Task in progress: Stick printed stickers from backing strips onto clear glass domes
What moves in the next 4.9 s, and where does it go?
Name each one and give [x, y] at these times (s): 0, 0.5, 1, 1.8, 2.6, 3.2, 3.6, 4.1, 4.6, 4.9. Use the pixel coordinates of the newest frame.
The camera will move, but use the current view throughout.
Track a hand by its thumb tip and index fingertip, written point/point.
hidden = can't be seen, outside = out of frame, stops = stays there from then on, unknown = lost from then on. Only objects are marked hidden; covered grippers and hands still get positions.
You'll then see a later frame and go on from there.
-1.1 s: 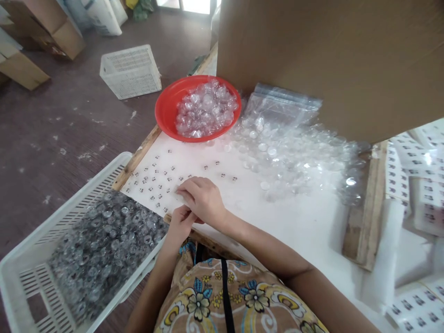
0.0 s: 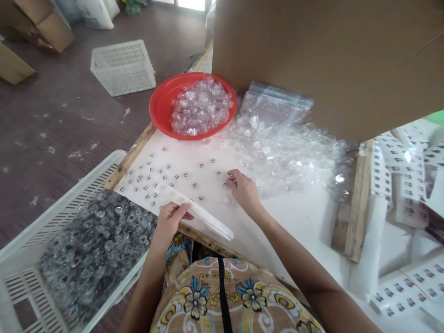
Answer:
stack of printed sticker strips: [197, 214] [185, 220] hidden hidden [210, 185] [205, 186] [199, 190] [186, 190] [183, 185] [155, 186]
blank white backing strip: [199, 212] [201, 229] [142, 257] [159, 193] [381, 248] [382, 237] [377, 242] stops
clear glass dome: [228, 183] [201, 196] hidden hidden hidden hidden hidden hidden hidden hidden
left hand: [188, 204]/[190, 207] [174, 200]/[177, 204] unknown
right hand: [231, 181]/[228, 175] [196, 183]/[192, 174] [190, 200]/[188, 202] [198, 192]/[201, 193] [388, 249]/[389, 251] [378, 243]/[379, 238] [297, 205]/[297, 195] [234, 194]/[232, 195] [234, 185]/[231, 188] [220, 192]/[222, 193]

